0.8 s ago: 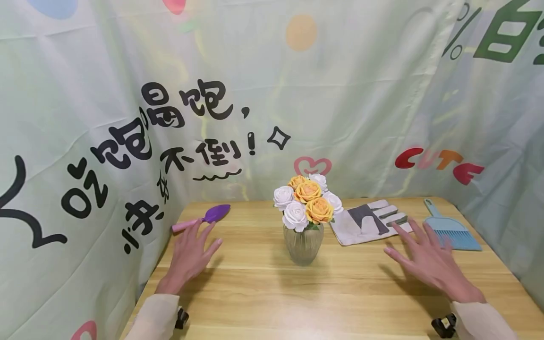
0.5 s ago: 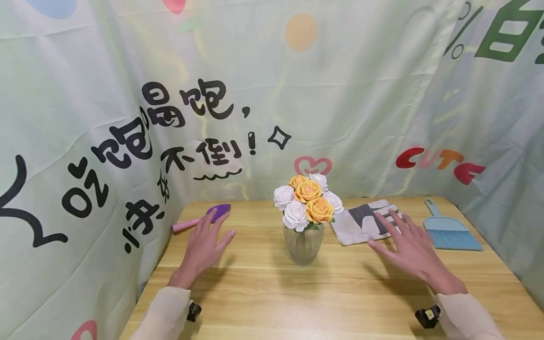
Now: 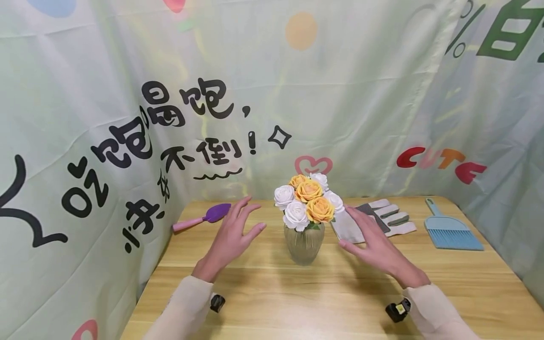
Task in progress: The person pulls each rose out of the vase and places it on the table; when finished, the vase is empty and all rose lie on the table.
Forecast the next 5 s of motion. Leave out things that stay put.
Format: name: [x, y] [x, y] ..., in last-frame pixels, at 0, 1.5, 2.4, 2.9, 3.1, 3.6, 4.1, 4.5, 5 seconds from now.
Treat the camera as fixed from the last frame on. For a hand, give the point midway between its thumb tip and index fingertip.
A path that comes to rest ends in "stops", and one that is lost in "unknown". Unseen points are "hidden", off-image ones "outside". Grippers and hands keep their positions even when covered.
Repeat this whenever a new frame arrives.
white rose: [284, 196] [282, 189] [271, 173] [264, 165] [265, 164] [251, 150] [201, 133] [178, 186] [183, 231]
left hand: [267, 216] [294, 203] [290, 192] [286, 189] [286, 189] [279, 175] [228, 165] [191, 212] [185, 256]
right hand: [348, 225] [320, 235] stops

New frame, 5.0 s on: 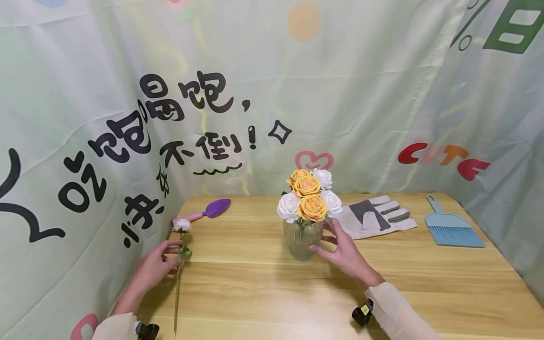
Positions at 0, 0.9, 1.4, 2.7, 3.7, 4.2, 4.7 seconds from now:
white rose: [182, 227] [182, 238] [175, 241] [179, 239] stops
white rose: [289, 208] [289, 208] [289, 208] [289, 208] [289, 201] [291, 198] [276, 185]
left hand: [184, 252] [184, 262] [183, 261] [229, 217] [295, 212] [301, 214] [290, 203]

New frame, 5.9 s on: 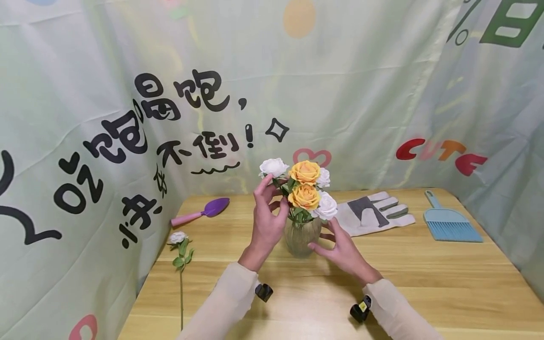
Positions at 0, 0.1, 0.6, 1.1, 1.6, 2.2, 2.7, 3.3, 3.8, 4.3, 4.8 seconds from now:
white rose: [274, 170] [273, 169] [266, 172] [266, 164] [272, 161] [252, 153] [181, 121] [199, 182] [209, 222] [207, 229] [208, 227]
left hand: [284, 189] [289, 192] [291, 194] [291, 191] [293, 192] [284, 180] [232, 151] [218, 214] [220, 249] [214, 251] [210, 246]

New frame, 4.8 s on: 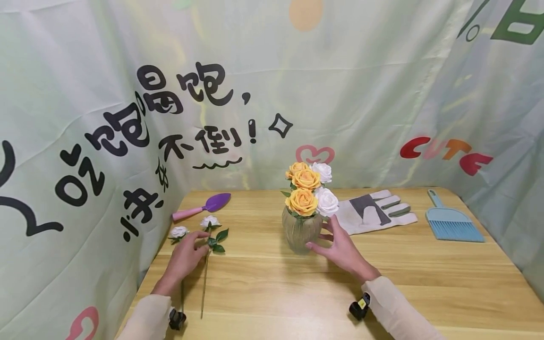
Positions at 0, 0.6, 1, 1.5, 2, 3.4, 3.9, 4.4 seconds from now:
orange rose: [306, 178] [306, 178] [306, 178] [306, 178] [306, 178] [306, 178] [306, 178] [303, 195]
orange rose: [302, 201] [302, 201] [302, 201] [294, 188] [282, 173] [269, 167] [275, 174] [280, 174]
left hand: [211, 241] [257, 215] [301, 219] [298, 207] [292, 193] [295, 192] [297, 198] [300, 213]

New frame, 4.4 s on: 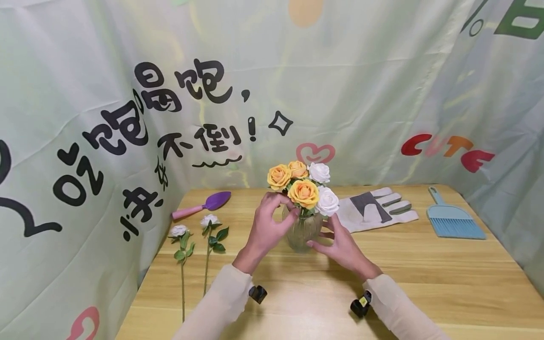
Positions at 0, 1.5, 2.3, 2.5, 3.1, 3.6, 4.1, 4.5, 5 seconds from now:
orange rose: [303, 195] [248, 148] [214, 146] [227, 171] [241, 212] [242, 218] stops
left hand: [300, 211] [278, 178] [234, 180] [240, 202] [247, 236] [249, 241] [251, 221] [280, 202] [300, 195]

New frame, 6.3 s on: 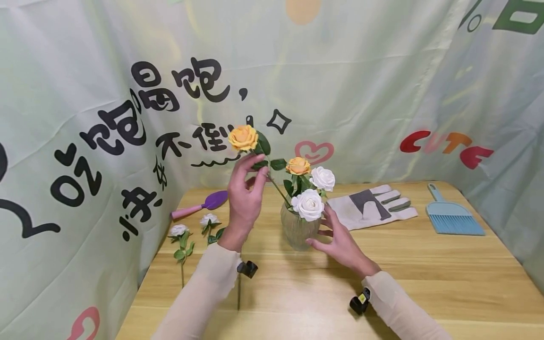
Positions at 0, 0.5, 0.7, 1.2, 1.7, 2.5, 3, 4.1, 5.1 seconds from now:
orange rose: [243, 139] [185, 125] [193, 134] [250, 187] [268, 210] [271, 217] [269, 219] hidden hidden
left hand: [270, 162] [223, 146] [224, 157] [262, 211] [276, 233] [276, 234] [284, 212] [296, 216] [295, 216]
right hand: [318, 221] [318, 220] [318, 220] [318, 220] [317, 220] [318, 220] [317, 220] [328, 210] [309, 203]

